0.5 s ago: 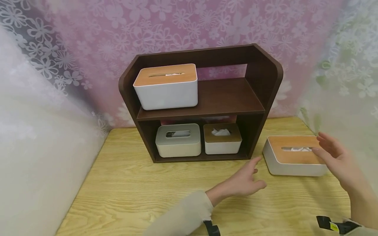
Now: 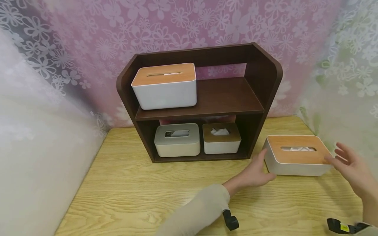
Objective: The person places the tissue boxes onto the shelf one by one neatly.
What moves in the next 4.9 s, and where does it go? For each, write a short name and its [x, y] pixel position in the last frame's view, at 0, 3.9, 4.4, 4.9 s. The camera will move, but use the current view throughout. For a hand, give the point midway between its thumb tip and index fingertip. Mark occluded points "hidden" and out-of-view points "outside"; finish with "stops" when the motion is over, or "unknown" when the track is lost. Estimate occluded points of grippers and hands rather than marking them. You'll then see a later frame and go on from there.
white tissue box with light wooden lid: [297, 155] [274, 155] [260, 143] [246, 123]
left hand: [274, 160] [236, 170] [224, 159] [211, 144]

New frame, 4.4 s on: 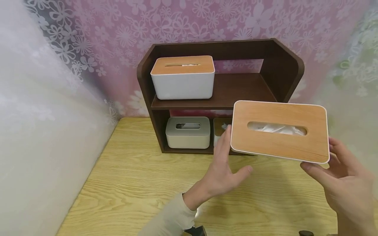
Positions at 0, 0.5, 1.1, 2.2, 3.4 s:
white tissue box with light wooden lid: [279, 132] [266, 113] [261, 100] [259, 92] [256, 87]
left hand: [245, 146] [233, 130] [230, 115] [230, 110] [228, 107]
right hand: [314, 152] [299, 132] [294, 117] [292, 112] [288, 108]

